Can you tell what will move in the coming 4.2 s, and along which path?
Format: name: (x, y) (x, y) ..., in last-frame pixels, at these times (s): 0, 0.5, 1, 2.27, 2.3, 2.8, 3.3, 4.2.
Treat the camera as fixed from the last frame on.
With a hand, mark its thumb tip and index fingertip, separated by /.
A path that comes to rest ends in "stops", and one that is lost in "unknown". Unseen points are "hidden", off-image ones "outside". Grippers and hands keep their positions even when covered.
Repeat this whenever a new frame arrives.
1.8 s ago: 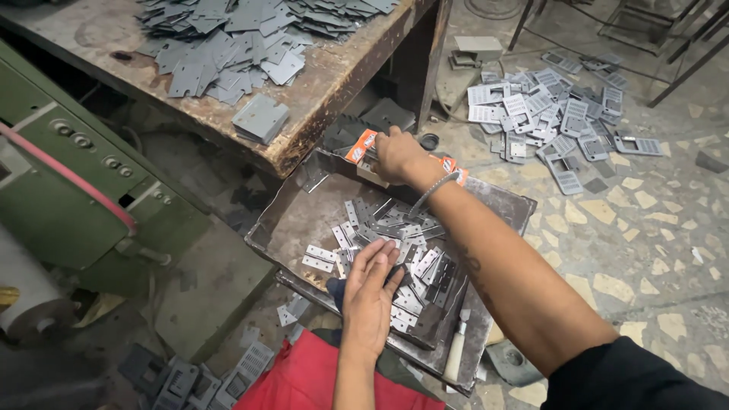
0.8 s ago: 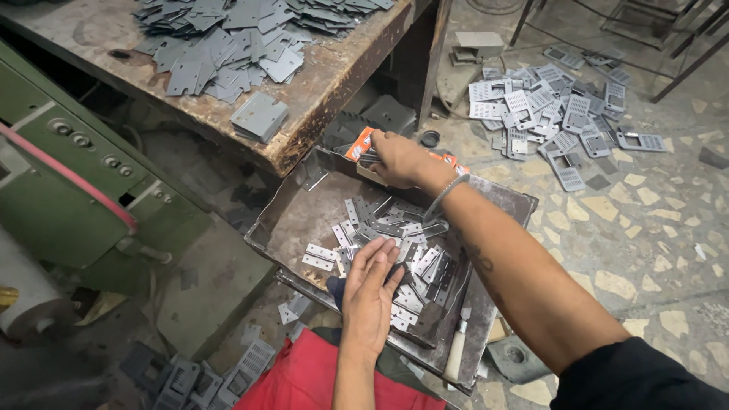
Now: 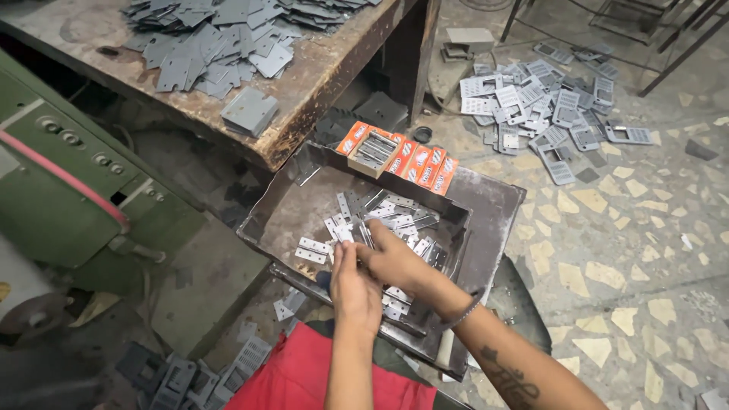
bunch of small metal hinges: (362, 237) (380, 246) (365, 258) (365, 242) (365, 242) (376, 246) (375, 246) (377, 238)
left hand: (346, 245)/(353, 234) (359, 240)/(368, 229) (354, 240)/(356, 229) (374, 242)/(367, 228) (376, 243)/(369, 228) (396, 249)/(394, 234) (403, 248)/(393, 226) (393, 242)/(390, 226)
right hand: (355, 246)/(363, 228) (375, 233)/(372, 231) (373, 246)/(371, 212) (398, 236)/(389, 226) (397, 236)/(390, 226) (413, 230)/(406, 213) (408, 231)/(401, 214) (424, 223)/(408, 213)

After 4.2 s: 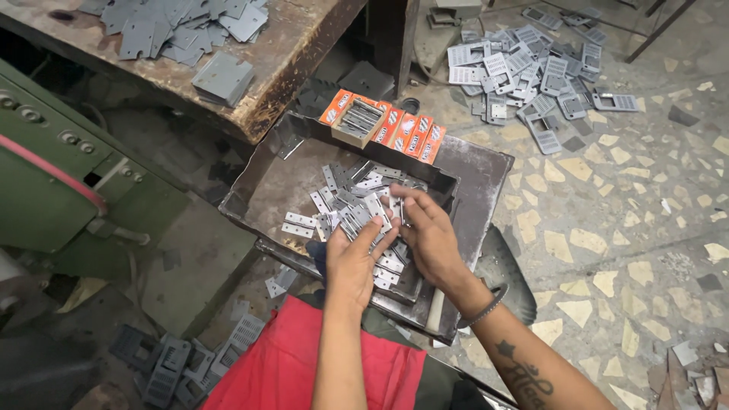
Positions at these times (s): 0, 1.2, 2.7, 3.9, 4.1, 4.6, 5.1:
left hand: (378, 220)/(375, 204) (387, 222)/(387, 207) (383, 226)/(382, 210) (379, 222)/(377, 209) (362, 220)/(363, 210) (354, 220)/(351, 208) (349, 219)/(349, 206)
right hand: (410, 201)/(393, 191) (400, 203)/(382, 206) (398, 202)/(391, 203) (405, 201)/(386, 202) (404, 194)/(392, 187) (418, 196)/(408, 179) (397, 285)/(378, 268)

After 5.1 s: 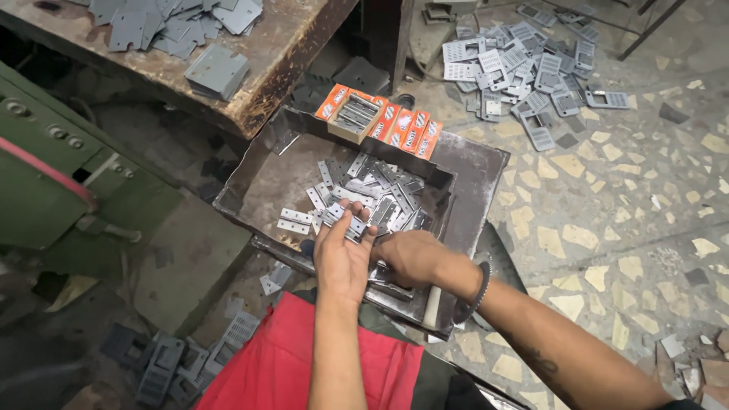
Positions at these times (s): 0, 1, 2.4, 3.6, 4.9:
bunch of small metal hinges: (345, 221) (345, 222) (345, 223) (348, 221) (370, 215)
left hand: (345, 216)/(346, 202) (345, 214)/(345, 203) (342, 216)/(344, 201) (353, 215)/(350, 205) (382, 215)/(384, 207)
right hand: (393, 281)/(374, 264) (378, 276)/(387, 272) (398, 230)/(384, 205) (394, 202)/(404, 194) (398, 196)/(402, 194)

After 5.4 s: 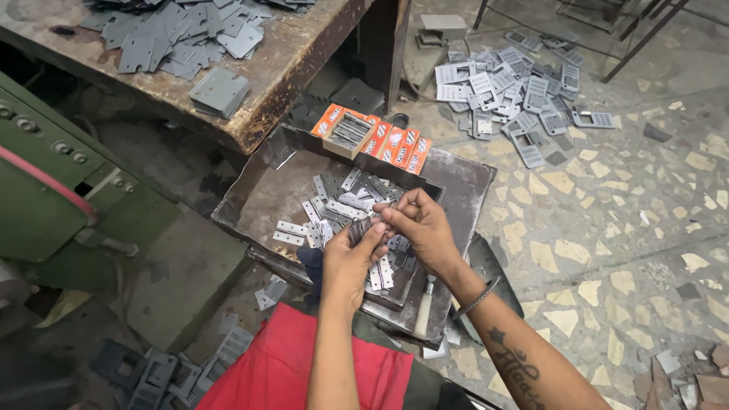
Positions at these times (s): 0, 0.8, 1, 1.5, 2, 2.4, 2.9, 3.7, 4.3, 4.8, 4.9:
left hand: (379, 227)/(380, 221) (359, 222)/(362, 218) (358, 226)/(363, 213) (373, 226)/(370, 223) (379, 231)/(379, 224) (379, 228)/(384, 223) (382, 231)/(384, 221) stops
right hand: (391, 211)/(397, 205) (402, 204)/(403, 189) (409, 199)/(401, 183) (387, 216)/(381, 216) (388, 216)/(377, 218) (386, 216)/(375, 221) (386, 215)/(377, 219) stops

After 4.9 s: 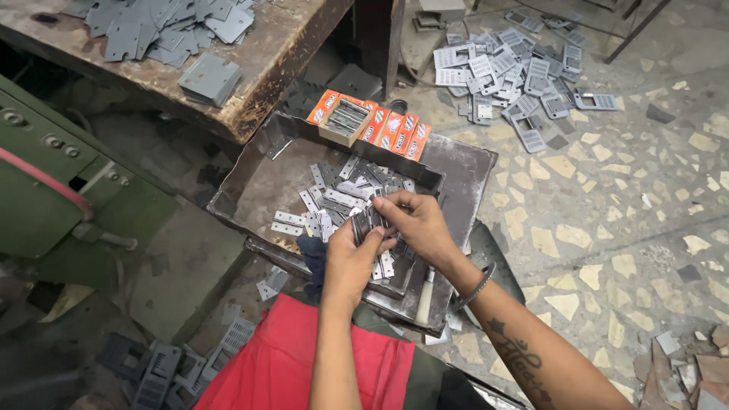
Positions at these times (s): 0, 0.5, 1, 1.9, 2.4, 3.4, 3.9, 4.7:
bunch of small metal hinges: (366, 224) (355, 222) (346, 224) (350, 228) (352, 226) (348, 228) stops
small silver hinges: hidden (394, 196) (389, 213) (382, 211) (378, 210) (375, 212) (378, 212) (396, 198)
left hand: (380, 228)/(382, 213) (362, 226)/(365, 208) (363, 219)/(364, 211) (373, 221)/(374, 211) (367, 220)/(369, 211) (368, 219)/(366, 214) (377, 225)/(375, 221) (354, 232)/(353, 207)
right hand: (380, 202)/(376, 210) (406, 185)/(393, 186) (393, 194)/(385, 193) (381, 209)/(376, 213) (385, 205)/(378, 214) (390, 202)/(381, 199) (384, 209)/(376, 212) (404, 186)/(394, 186)

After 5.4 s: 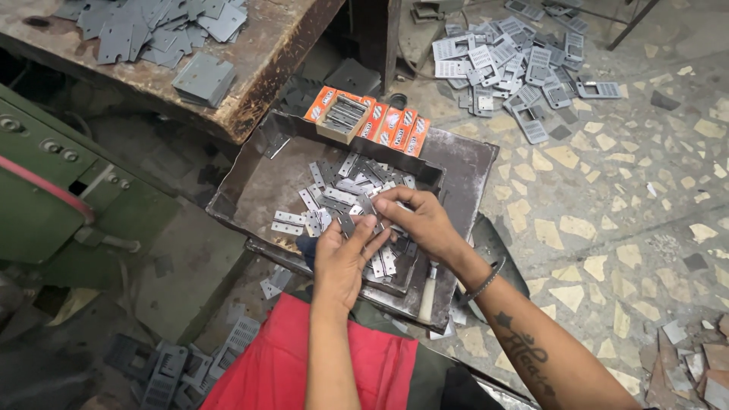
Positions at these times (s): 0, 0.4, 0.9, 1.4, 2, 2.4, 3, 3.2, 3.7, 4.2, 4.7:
bunch of small metal hinges: (349, 224) (353, 224) (354, 224) (358, 215) (371, 217) (374, 213) (375, 215) (375, 218) (375, 218) (375, 209) (375, 210)
small silver hinges: (374, 208) (377, 208) (385, 207) (396, 191) hidden hidden hidden hidden hidden hidden hidden
left hand: (367, 222)/(366, 218) (380, 224)/(372, 216) (367, 219)/(367, 210) (359, 223)/(348, 197) (362, 217)/(366, 208) (373, 222)/(375, 208) stops
right hand: (383, 204)/(376, 206) (382, 206)/(376, 208) (393, 194)/(380, 207) (413, 178)/(401, 175) (386, 202)/(374, 199) (382, 206)/(377, 206) (380, 203)/(375, 204) (380, 203)/(375, 205) (380, 203)/(376, 207) (377, 209)/(377, 206) (380, 205)/(374, 214)

